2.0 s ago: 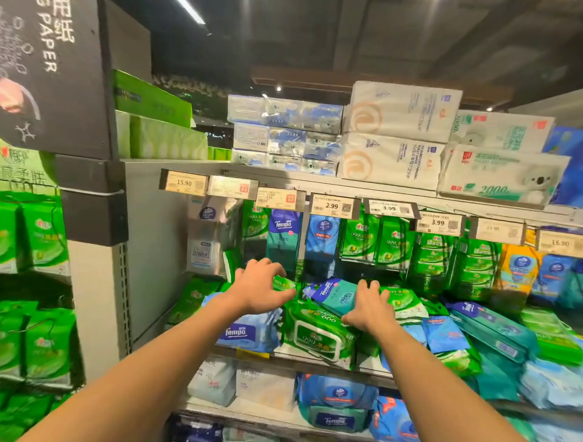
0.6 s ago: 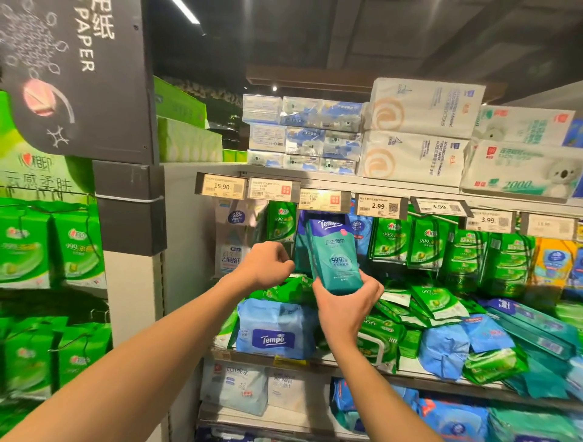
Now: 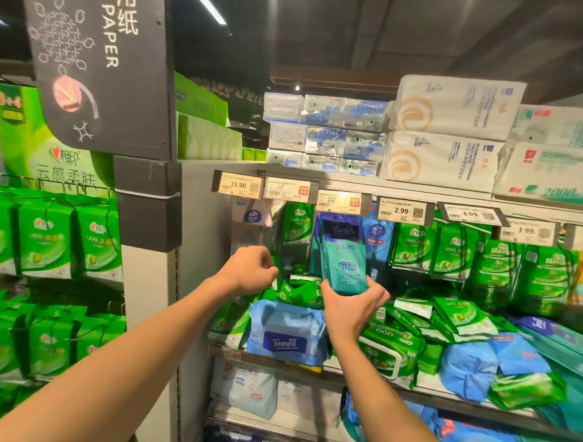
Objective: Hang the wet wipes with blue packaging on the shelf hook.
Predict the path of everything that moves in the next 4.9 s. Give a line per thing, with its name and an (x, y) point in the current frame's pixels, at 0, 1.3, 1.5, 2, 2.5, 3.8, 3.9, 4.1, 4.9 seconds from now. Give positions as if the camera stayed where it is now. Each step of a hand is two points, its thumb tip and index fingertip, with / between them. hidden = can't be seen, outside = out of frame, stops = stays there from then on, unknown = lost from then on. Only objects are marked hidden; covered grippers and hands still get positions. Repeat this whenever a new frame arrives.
blue and teal Tempo wipes pack: (344, 257) (345, 255) (335, 251) stops
left hand: (272, 269)/(271, 272) (290, 279)/(286, 278) (288, 278)/(284, 276) (283, 281)/(279, 280) (282, 296)/(274, 291) (281, 303)/(274, 294) (280, 303)/(273, 295) (278, 305)/(271, 298) (266, 309)/(262, 303)
right hand: (324, 280)/(361, 278) (315, 284)/(361, 274) (307, 277)/(352, 267) (312, 285)/(356, 274) (314, 276)/(356, 266) (314, 275)/(356, 262) (315, 275)/(355, 263) (316, 274)/(356, 262) (317, 271)/(359, 264)

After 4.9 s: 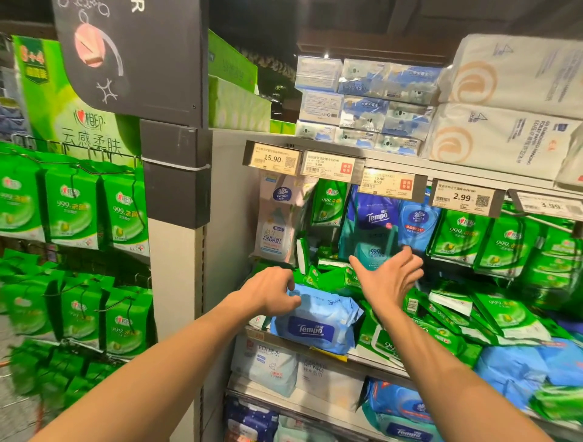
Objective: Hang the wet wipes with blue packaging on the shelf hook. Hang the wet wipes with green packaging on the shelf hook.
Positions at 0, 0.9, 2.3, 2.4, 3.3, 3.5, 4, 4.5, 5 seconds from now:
green wet wipes pack: (302, 256) (302, 258) (358, 234) (363, 231) (516, 276) (488, 266) (490, 265) (522, 263) (500, 258)
green wet wipes pack: (332, 277) (319, 262) (431, 279) (444, 282) outside outside outside outside outside
left hand: (296, 295)/(291, 288) (310, 278)/(297, 246) (354, 230)/(348, 234) (363, 233)/(362, 239) (512, 300)/(507, 304) (488, 285)/(494, 296) (496, 288)/(503, 298) (532, 289)/(525, 295) (505, 277)/(498, 285)
right hand: (351, 258)/(399, 254) (327, 263)/(326, 261) (417, 298)/(416, 280) (427, 299)/(432, 280) (544, 335)/outside (559, 329)/(569, 320) (573, 303)/outside outside outside

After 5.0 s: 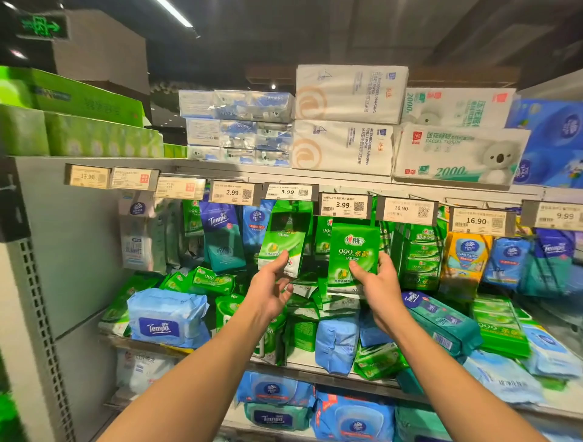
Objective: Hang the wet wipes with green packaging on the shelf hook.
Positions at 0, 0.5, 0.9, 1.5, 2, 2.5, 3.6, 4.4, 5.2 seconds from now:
green wet wipes pack: (285, 239) (288, 235) (288, 234) (290, 236) (289, 234) (290, 229) (295, 227) stops
green wet wipes pack: (353, 258) (345, 251) (336, 246) (338, 254) (336, 243) (331, 234) stops
green wet wipes pack: (337, 298) (337, 298) (337, 298) (337, 298) (337, 298) (337, 298) (337, 294) (402, 296) (409, 256)
left hand: (290, 254)/(290, 262) (294, 253)/(296, 264) (294, 256)/(296, 267) (294, 261)/(298, 271) (287, 245)/(295, 269) (290, 248)/(290, 261) (285, 285)/(275, 286) (309, 301)/(301, 307) (314, 300)/(309, 307)
right hand: (348, 262)/(363, 249) (338, 248)/(357, 237) (331, 244)/(357, 228) (331, 251)/(354, 240) (338, 253)/(346, 245) (337, 236)/(351, 233) (333, 297)/(352, 302) (404, 314)/(408, 301) (398, 271)/(416, 247)

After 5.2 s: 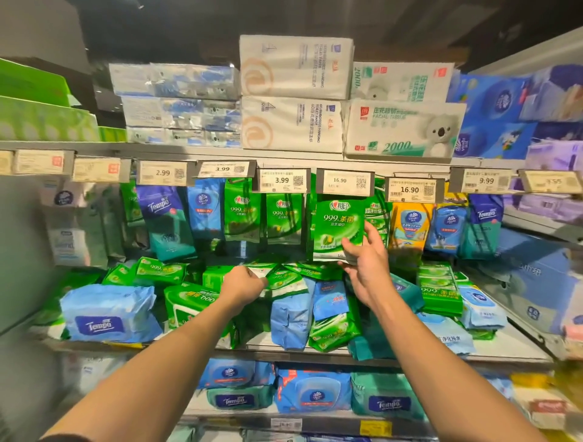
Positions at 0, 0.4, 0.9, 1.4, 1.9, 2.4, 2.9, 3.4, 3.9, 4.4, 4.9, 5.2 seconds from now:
green wet wipes pack: (337, 225) (334, 224) (332, 225) (322, 219) (306, 217) stops
green wet wipes pack: (286, 282) (286, 282) (286, 282) (286, 282) (286, 282) (287, 281) (294, 288) (311, 300) (304, 234) (289, 225) (284, 228) (286, 233)
green wet wipes pack: (261, 270) (261, 270) (261, 270) (261, 270) (261, 270) (261, 270) (257, 271) (259, 269) (257, 272) (259, 272) (244, 278) (221, 283)
left hand: (265, 280)/(260, 288) (265, 278)/(258, 286) (266, 277)/(259, 282) (268, 269)/(261, 275) (257, 263)/(251, 271) (243, 271)/(235, 277) (244, 280)/(228, 288) (250, 285)/(232, 289) (250, 284)/(234, 293) (243, 286)/(238, 284) (219, 276)/(222, 273) (197, 287)/(194, 280)
right hand: (342, 244)/(359, 220) (339, 239)/(358, 222) (337, 237)/(350, 226) (334, 220)/(343, 218) (300, 253)/(322, 270) (277, 284)/(302, 281) (297, 295)/(299, 292) (312, 306)/(316, 307) (305, 254)/(308, 242) (291, 243)/(299, 227) (285, 252)/(288, 239) (290, 259)/(291, 248)

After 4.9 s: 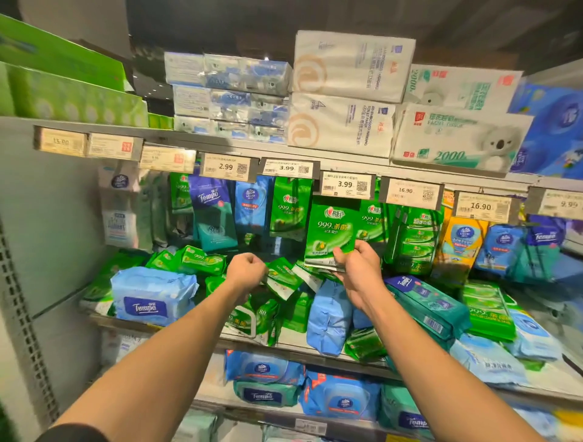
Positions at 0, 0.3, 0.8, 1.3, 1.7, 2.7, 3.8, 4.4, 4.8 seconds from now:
green wet wipes pack: (281, 277) (258, 280) (268, 286) (270, 291) (259, 274) (284, 223) (288, 210) stops
left hand: (262, 273)/(265, 271) (240, 281)/(239, 275) (276, 291)/(253, 292) (265, 289)/(253, 290) (256, 289)/(254, 283) (276, 237)/(282, 225) (279, 234)/(279, 226) (306, 255)/(288, 265) (309, 278)/(290, 274)
right hand: (333, 257)/(336, 243) (337, 264)/(340, 254) (339, 258)/(341, 250) (335, 239)/(344, 241) (332, 243)/(341, 250) (342, 272)/(351, 282) (343, 287)/(352, 287) (351, 283)/(363, 278) (360, 287)/(360, 278)

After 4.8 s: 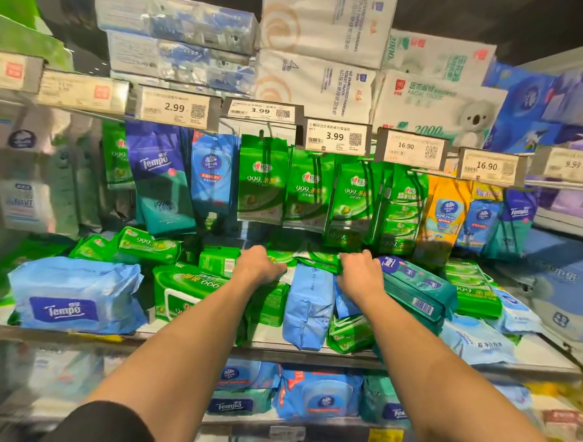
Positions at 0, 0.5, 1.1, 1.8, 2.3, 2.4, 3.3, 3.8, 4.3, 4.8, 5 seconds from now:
green wet wipes pack: (281, 262) (281, 265) (290, 262) (317, 257) (330, 208) (332, 204) (311, 205) (314, 200) (309, 199) stops
green wet wipes pack: (321, 261) (321, 269) (347, 266) (378, 255) (400, 251) (400, 249) (396, 242) (402, 210) (398, 208) (399, 209) (405, 209)
left hand: (286, 265)/(264, 261) (272, 262)/(267, 256) (281, 262)/(269, 251) (300, 290)/(307, 259) (310, 245)/(316, 203) (311, 241)/(317, 199) (303, 227)/(283, 209) (303, 231)/(284, 244) (297, 238)/(289, 246) (295, 238)/(285, 244) (296, 243)/(288, 248)
right hand: (345, 272)/(344, 262) (346, 274)/(340, 263) (335, 260)/(341, 257) (370, 244)/(384, 231) (387, 236)/(402, 218) (388, 235)/(403, 218) (387, 227)/(400, 211) (398, 193)/(415, 181) (390, 197)/(402, 181) (393, 193)/(402, 183) (399, 193)/(412, 179)

